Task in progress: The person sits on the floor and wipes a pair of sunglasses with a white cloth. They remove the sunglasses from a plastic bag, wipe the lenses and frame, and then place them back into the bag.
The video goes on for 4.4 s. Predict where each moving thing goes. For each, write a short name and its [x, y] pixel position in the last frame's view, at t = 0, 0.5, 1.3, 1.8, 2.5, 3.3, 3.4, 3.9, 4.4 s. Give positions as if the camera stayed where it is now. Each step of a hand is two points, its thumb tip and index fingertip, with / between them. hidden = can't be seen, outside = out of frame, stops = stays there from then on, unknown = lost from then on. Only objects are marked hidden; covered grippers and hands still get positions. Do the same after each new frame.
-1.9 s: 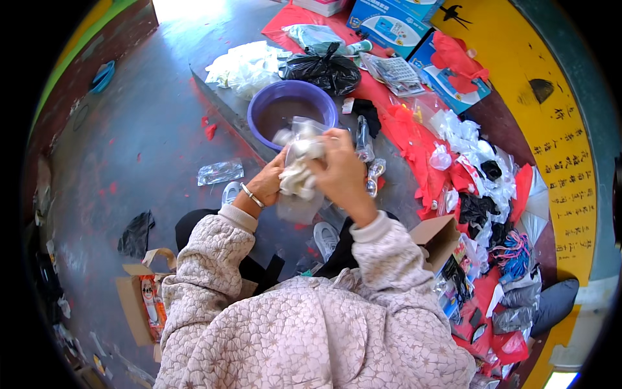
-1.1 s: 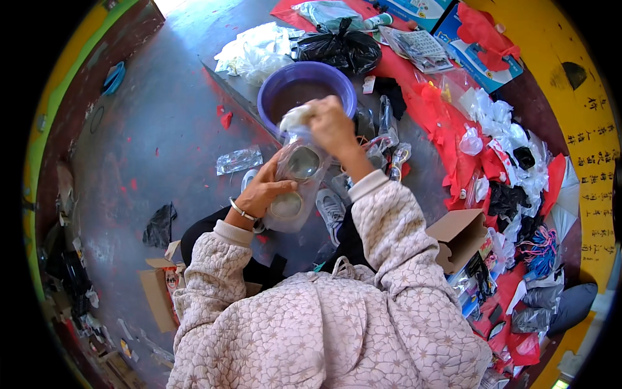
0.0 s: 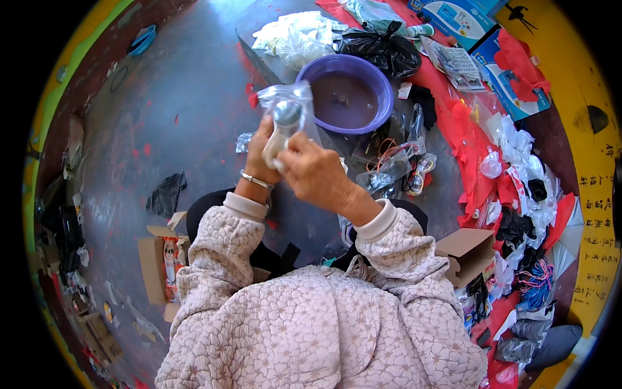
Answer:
clear-framed sunglasses: [286, 128] [289, 131] [295, 142] [313, 146] [313, 161] [278, 123] [272, 121] [282, 122] [281, 123]
clear plastic zip bag: [288, 122] [291, 134] [297, 142] [314, 143] [316, 156] [281, 127] [274, 125] [286, 127] [286, 130]
white cloth: [275, 151] [301, 128] [339, 138] [343, 146] [364, 119] [295, 196] [325, 145] [358, 118] [343, 122]
left hand: [269, 115]/[291, 110] [267, 116]/[285, 108] [294, 134]/[289, 109] [311, 163]/[314, 126] [304, 180]/[317, 132] [276, 124]/[279, 122] [268, 120]/[272, 117] [279, 123]/[286, 113] [273, 123]/[284, 119]
right hand: [287, 166]/[289, 164] [315, 137]/[316, 127] [345, 104]/[335, 110] [336, 117]/[336, 113] [359, 92]/[368, 93] [308, 187]/[311, 184] [338, 150]/[340, 151] [355, 111]/[358, 116] [343, 109]/[347, 109]

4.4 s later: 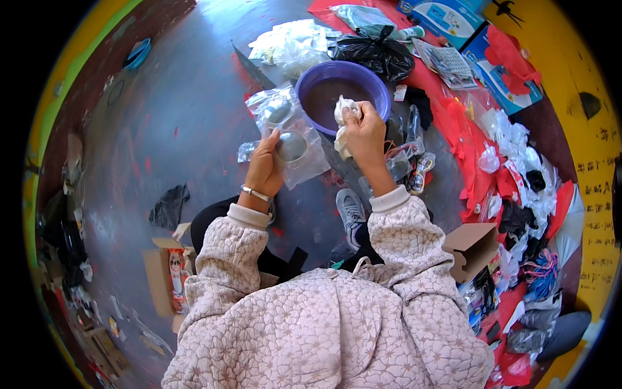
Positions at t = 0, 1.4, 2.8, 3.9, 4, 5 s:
clear-framed sunglasses: [284, 128] hidden [329, 106] [316, 138] [315, 138] [300, 118]
clear plastic zip bag: [289, 135] hidden [326, 111] [310, 138] [312, 138] [304, 129]
white cloth: [344, 124] hidden [359, 140] [330, 94] [349, 97] [356, 166]
left hand: [276, 129]/[286, 125] [292, 130]/[300, 113] [240, 124]/[286, 113] [294, 146]/[298, 121] [291, 145]/[296, 120] [266, 126]/[299, 110]
right hand: [343, 112]/[347, 112] [316, 131]/[323, 131] [377, 99]/[367, 98] [330, 115]/[334, 111] [347, 110]/[351, 108] [335, 137]/[332, 138]

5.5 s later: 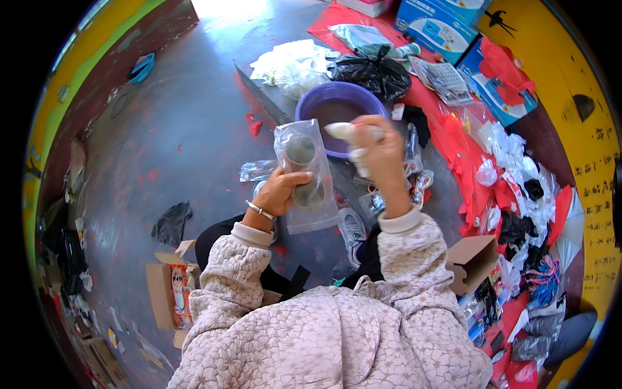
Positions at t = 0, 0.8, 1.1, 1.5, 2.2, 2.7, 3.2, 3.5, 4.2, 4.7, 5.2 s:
clear-framed sunglasses: [303, 170] [307, 186] [296, 184] [277, 149] [271, 143] [284, 137] [288, 135] [288, 138] [289, 133] [297, 137] [296, 139]
clear plastic zip bag: [305, 175] [307, 191] [298, 188] [284, 160] [276, 149] [291, 144] [301, 142] [300, 147] [293, 137] stops
white cloth: [352, 139] [361, 126] [298, 164] [354, 185] [327, 203] [337, 190] [345, 182] [347, 184] [334, 189] [331, 179] [337, 185]
left hand: [311, 175]/[316, 158] [312, 184]/[322, 171] [278, 153]/[300, 156] [254, 141]/[279, 135] [252, 135]/[267, 127] [277, 134]/[286, 125] [287, 142]/[289, 129] [286, 142]/[289, 130] [296, 144]/[293, 129] [306, 148]/[305, 123] [250, 131]/[268, 113]
right hand: [350, 132]/[350, 132] [361, 115]/[361, 118] [303, 169]/[300, 169] [346, 148]/[347, 166] [323, 171]/[317, 169] [337, 163]/[333, 163] [349, 155]/[345, 156] [343, 156]/[341, 158] [333, 160]/[329, 156] [333, 157]/[330, 152] [337, 157]/[331, 153]

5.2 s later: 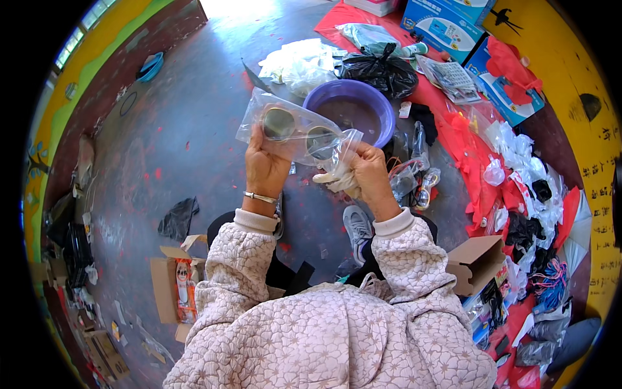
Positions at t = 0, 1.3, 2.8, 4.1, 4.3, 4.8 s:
clear-framed sunglasses: [299, 132] [371, 115] [320, 153] [306, 167] [301, 166] [312, 156]
clear plastic zip bag: [298, 132] [238, 138] [321, 225] [315, 230] [316, 228] [328, 241]
white cloth: [340, 179] [391, 163] [304, 168] [359, 132] [318, 153] [275, 188]
left hand: [254, 125]/[273, 108] [207, 137]/[215, 126] [323, 187]/[324, 158] [302, 170]/[316, 166] [298, 157]/[312, 153] [316, 166]/[316, 151]
right hand: [340, 150]/[335, 146] [408, 132]/[402, 132] [307, 179]/[309, 167] [354, 124]/[357, 122] [310, 162]/[314, 158] [276, 193]/[273, 186]

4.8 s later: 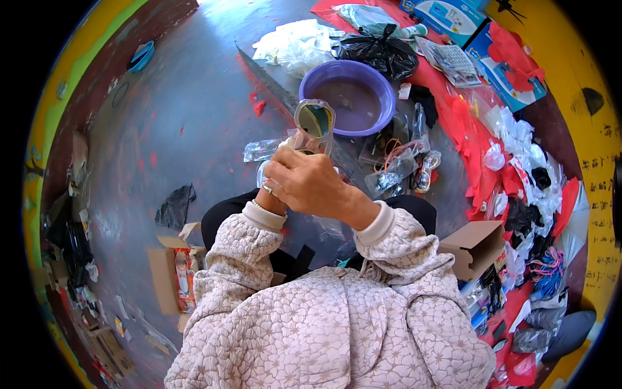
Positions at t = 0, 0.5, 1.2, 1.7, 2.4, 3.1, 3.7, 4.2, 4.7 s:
clear-framed sunglasses: [311, 138] [297, 142] [340, 140] [334, 142] [332, 158] [325, 147] [322, 143] [329, 158] [324, 153]
clear plastic zip bag: [328, 226] [311, 213] [286, 186] [301, 194] [324, 206] [323, 195] [313, 195] [314, 207] [316, 204]
white cloth: [274, 173] [345, 151] [367, 152] [350, 155] [341, 124] [362, 145] [343, 162] [372, 142] [346, 164]
left hand: [315, 149]/[315, 133] [288, 146]/[303, 141] [287, 124]/[294, 128] [342, 163]/[332, 137] [324, 154]/[336, 152] [325, 145]/[326, 147] [325, 148]/[329, 148] [328, 155]/[336, 156] [325, 147]/[328, 149]
right hand: [275, 179]/[272, 172] [349, 108]/[336, 121] [359, 111]/[352, 108] [334, 119]/[342, 132] [335, 119]/[339, 111] [354, 118]/[356, 123] [333, 145]/[341, 147] [372, 102]/[352, 105] [329, 139]/[334, 145]

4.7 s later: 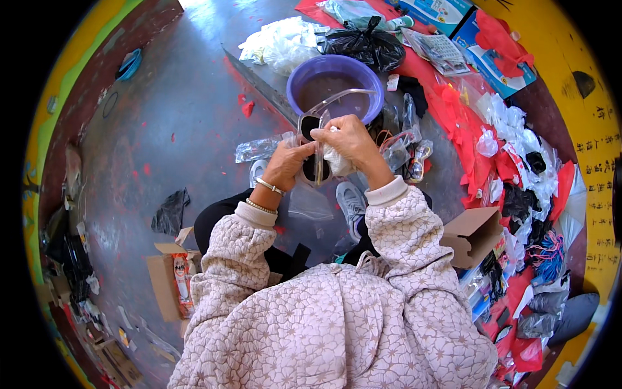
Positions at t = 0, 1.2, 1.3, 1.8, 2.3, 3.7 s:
clear-framed sunglasses: [314, 148] [309, 152] [313, 153] [311, 156] [284, 127] [290, 136]
clear plastic zip bag: [309, 199] [313, 203] [312, 206] [309, 206] [296, 181] [305, 190]
white cloth: [336, 158] [349, 156] [353, 153] [384, 122] [349, 177] [313, 160]
left hand: [314, 141]/[317, 144] [306, 143]/[320, 150] [307, 146]/[320, 153] [308, 147]/[318, 151] [270, 117]/[287, 117] [275, 125]/[293, 128]
right hand: [318, 133]/[324, 139] [341, 118]/[336, 118] [346, 110]/[338, 111] [401, 87]/[398, 86] [330, 158]/[328, 157] [317, 153]/[306, 142]

